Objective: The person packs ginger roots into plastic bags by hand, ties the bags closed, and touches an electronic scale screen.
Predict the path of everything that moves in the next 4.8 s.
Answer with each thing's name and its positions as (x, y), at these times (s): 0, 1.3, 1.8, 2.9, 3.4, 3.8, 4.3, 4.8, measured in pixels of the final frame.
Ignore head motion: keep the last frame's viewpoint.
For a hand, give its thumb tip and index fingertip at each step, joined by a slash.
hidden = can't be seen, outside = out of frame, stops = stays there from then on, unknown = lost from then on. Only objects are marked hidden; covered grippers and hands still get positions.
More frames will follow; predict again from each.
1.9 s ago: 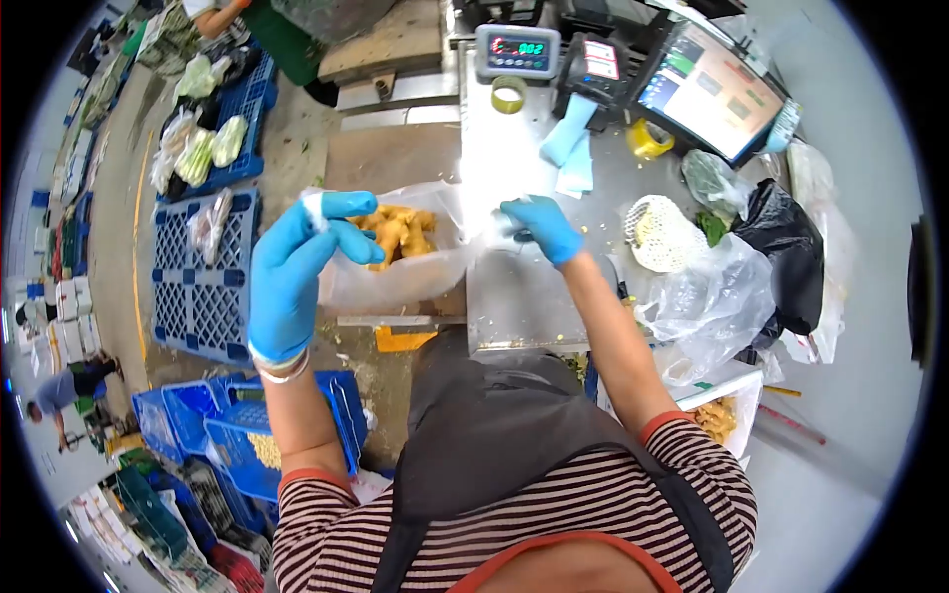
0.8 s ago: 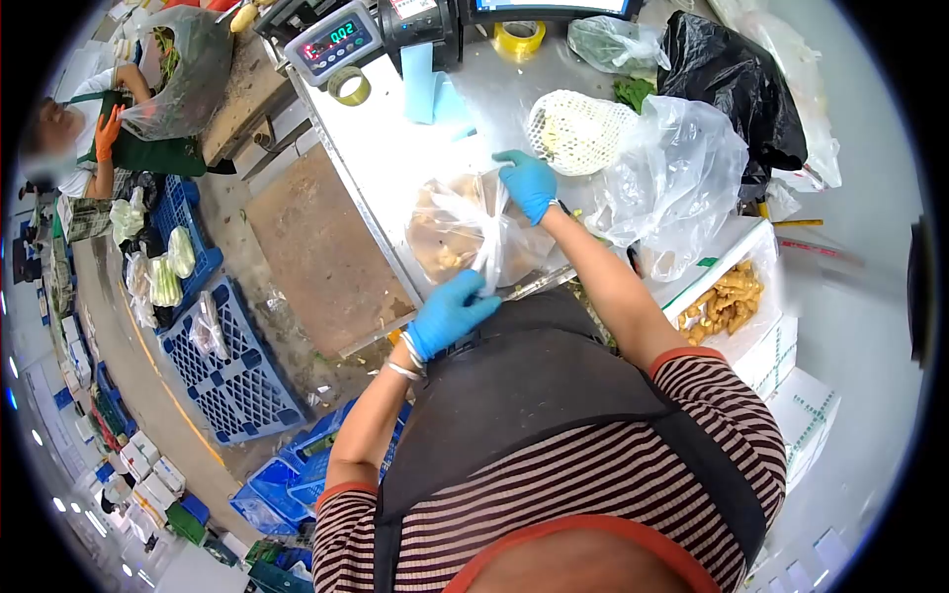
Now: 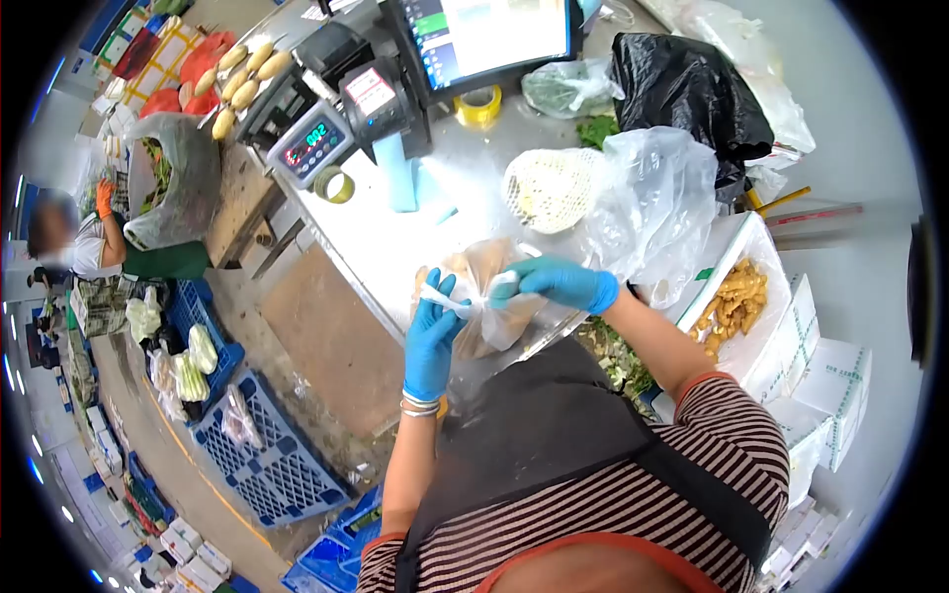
large clear bag of ginger: (482, 296) (475, 299) (470, 300) (470, 300) (466, 304) (458, 325) (370, 433) (344, 498)
white printed label: hidden hidden (385, 143) (365, 134) (432, 276) hidden hidden hidden
left hand: (453, 313)/(439, 274) (407, 229)/(408, 230) (378, 160)/(380, 161) (382, 185)/(380, 178) (492, 313)/(505, 326) (455, 369)/(469, 371) (351, 524)/(357, 528) (318, 552)/(320, 551)
right hand: (514, 286)/(496, 288) (497, 258)/(481, 237) (431, 147)/(422, 134) (372, 135)/(377, 131) (453, 273)/(431, 250) (465, 315)/(430, 305) (370, 436)/(359, 420) (320, 505)/(306, 495)

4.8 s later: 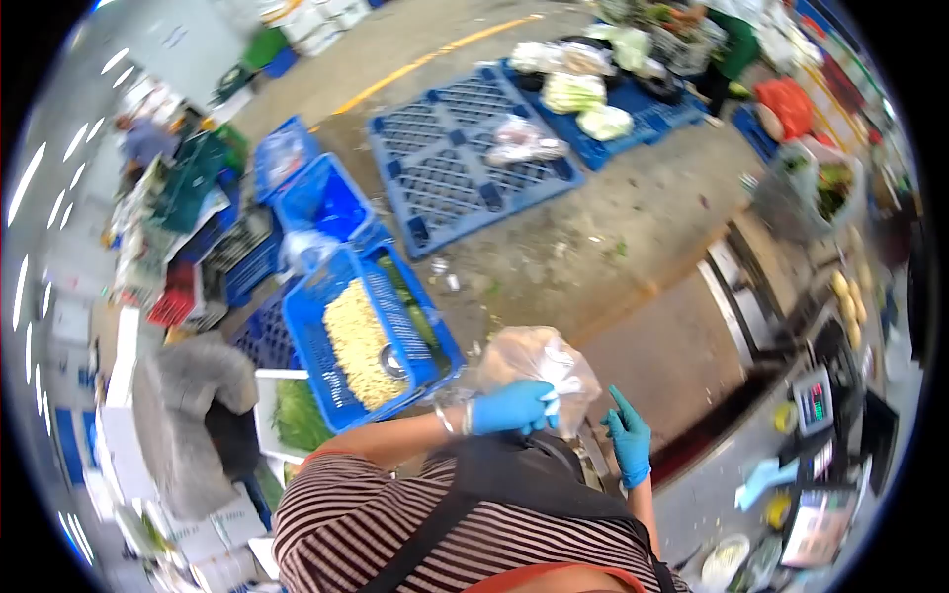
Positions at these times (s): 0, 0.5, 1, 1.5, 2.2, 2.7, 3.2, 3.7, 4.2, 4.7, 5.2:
large clear bag of ginger: (537, 374) (531, 284) (536, 219) (580, 97) (584, 66) (584, 66) (584, 66) (584, 66) hidden hidden hidden
small clear plastic bag: hidden hidden hidden hidden hidden hidden hidden (614, 553) (617, 556) outside outside
left hand: (547, 407)/(551, 414) (527, 276)/(524, 286) (462, 116)/(470, 121) (475, 111)/(480, 115) (491, 117)/(490, 125) (535, 201)/(533, 207) (584, 397)/(579, 393) (634, 471)/(633, 467) (640, 570)/(642, 566) (647, 570)/(650, 568) (648, 571)/(651, 568)
right hand: (608, 416)/(614, 391) (523, 261)/(515, 252) (535, 137)/(529, 133) (573, 50)/(568, 49) (592, 207)/(594, 215) (562, 312)/(562, 317) (536, 486)/(536, 485) (533, 547)/(532, 545) (605, 567)/(602, 563) (636, 539)/(635, 536) outside

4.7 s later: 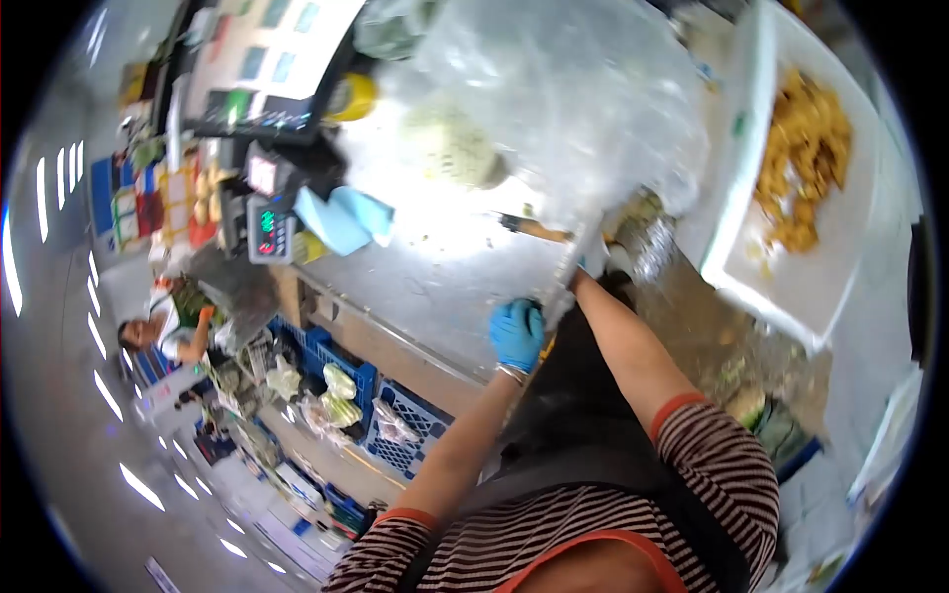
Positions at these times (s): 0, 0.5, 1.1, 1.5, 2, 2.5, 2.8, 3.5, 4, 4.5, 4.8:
small clear plastic bag: (596, 286) (627, 273) (610, 436) (616, 363) (706, 337) (678, 335) (539, 331) (514, 321) (513, 322) (588, 345) (588, 345)
large branched ginger root: hidden hidden hidden hidden (805, 123) (843, 204) (800, 273) (518, 315) stops
branched ginger root: hidden hidden hidden hidden hidden hidden hidden hidden (792, 144) (829, 268) (811, 268)
left hand: (536, 311)/(532, 306) (533, 313)/(528, 309) (595, 394)/(582, 365) (568, 387)/(553, 379) (688, 349)/(680, 306) (617, 337)/(620, 322) (462, 398)/(471, 382) (473, 371)/(467, 356) (490, 367)/(457, 371) (797, 238)/(788, 229) (797, 215)/(795, 220)
right hand: (561, 246)/(560, 246) (704, 228)/(704, 244) (611, 424)/(628, 404) (688, 314)/(683, 281) (783, 119)/(792, 136) (868, 218)/(853, 190) (826, 267)/(778, 270) (611, 349)/(593, 349) (775, 156)/(791, 157) (842, 268)/(806, 253) (827, 265)/(805, 270)

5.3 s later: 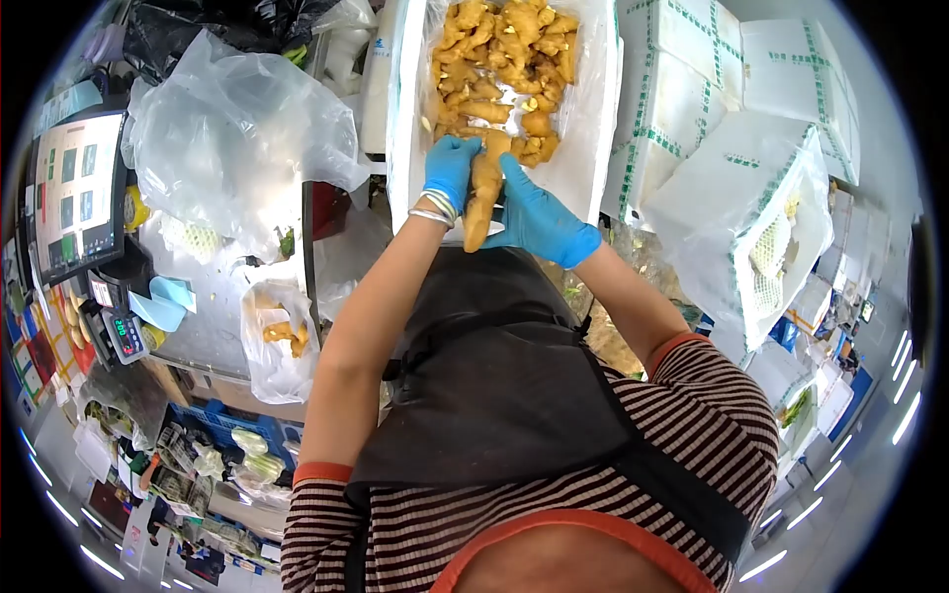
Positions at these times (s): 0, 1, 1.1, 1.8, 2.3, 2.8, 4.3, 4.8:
small clear plastic bag: (279, 338) (258, 360) (259, 355) (274, 340) (277, 343) (270, 346) (274, 419) (275, 409)
branched ginger root: (483, 185) (255, 360) (259, 367) hidden hidden hidden hidden hidden
long ginger root: hidden hidden hidden (489, 103) (512, 128) (325, 248) hidden hidden
left hand: (478, 141)/(477, 143) (269, 398)/(284, 399) (269, 398)/(283, 395) (273, 386)/(265, 385) (273, 389)/(263, 392) (260, 396)/(264, 389) (284, 452)/(284, 446) (272, 454)/(268, 466)
right hand: (503, 167)/(474, 174) (260, 356)/(263, 354) (276, 365)/(274, 358) (483, 116)/(494, 101) (522, 134)/(532, 117) (327, 244)/(327, 222) (248, 420)/(253, 416) (266, 399)/(264, 386)

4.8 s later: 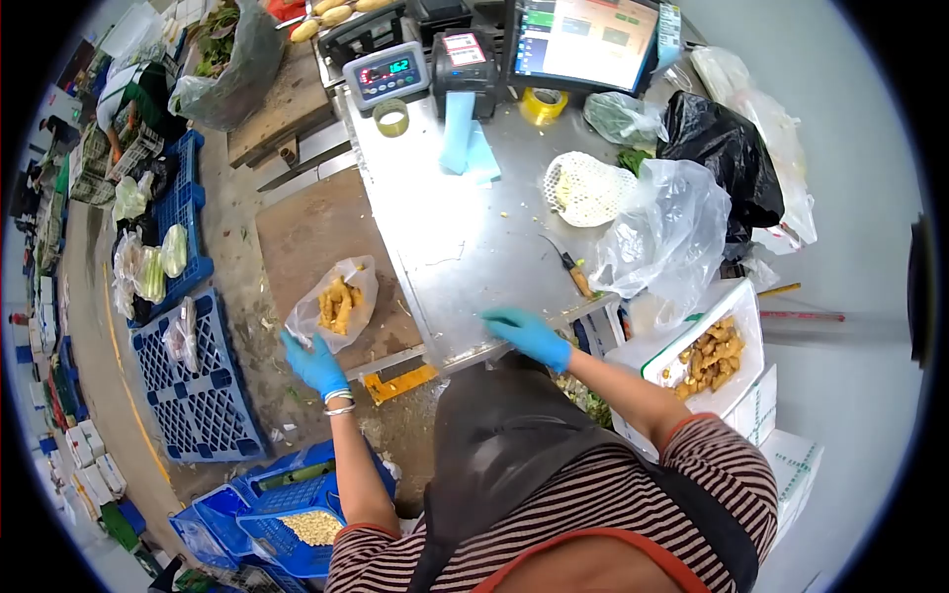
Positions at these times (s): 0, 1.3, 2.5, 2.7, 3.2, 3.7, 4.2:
forked ginger root: hidden (693, 381) (685, 354) (673, 346) (520, 375) (440, 413) (325, 310)
small ginger piece: hidden (699, 345) (706, 361) (722, 363) (541, 357) (435, 389) hidden
left hand: (319, 335)/(287, 330) (687, 393)/(695, 375) (688, 369)/(684, 359) (676, 363)/(671, 350) (542, 383)/(534, 361) (448, 434)/(457, 403) (316, 304)/(326, 298)
right hand: (494, 327)/(488, 316) (706, 380)/(697, 377) (697, 367)/(684, 367) (710, 375)/(697, 373) (557, 367)/(548, 345) (477, 404)/(471, 401) (460, 351)/(458, 342)

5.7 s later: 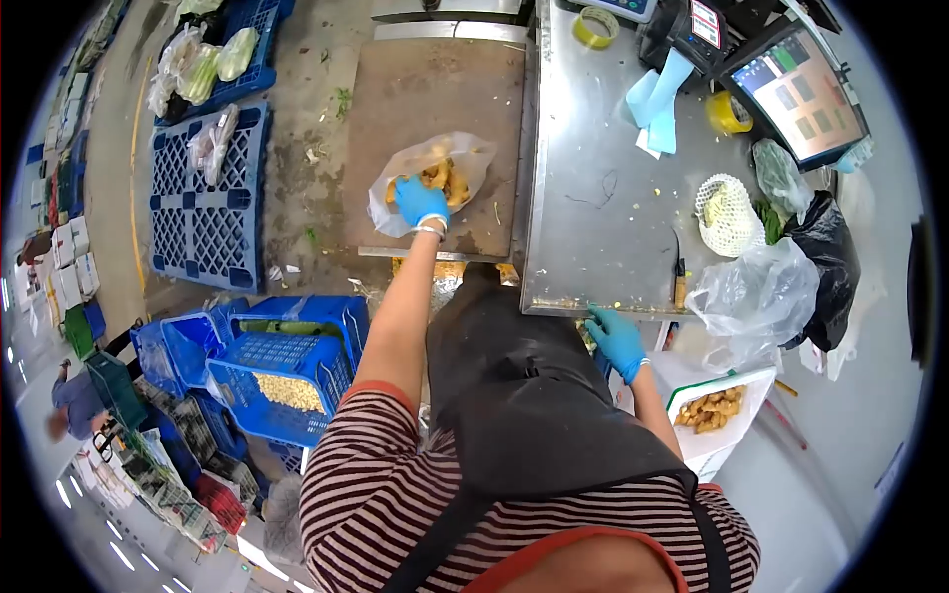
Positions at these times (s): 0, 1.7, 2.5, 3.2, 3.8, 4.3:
stubby ginger piece: hidden (641, 280) (687, 424) hidden hidden hidden
small ginger piece: hidden hidden hidden hidden (707, 385) (734, 391)
left hand: (432, 181)/(418, 177) (628, 265)/(641, 275) (679, 372)/(673, 365) (697, 403)/(688, 396) (704, 398)/(696, 391) (736, 401)/(730, 392)
right hand: (589, 324)/(593, 309) (667, 267)/(648, 262) (693, 430)/(689, 424) (686, 389)/(687, 379) (703, 391)/(698, 386) (725, 402)/(732, 389)

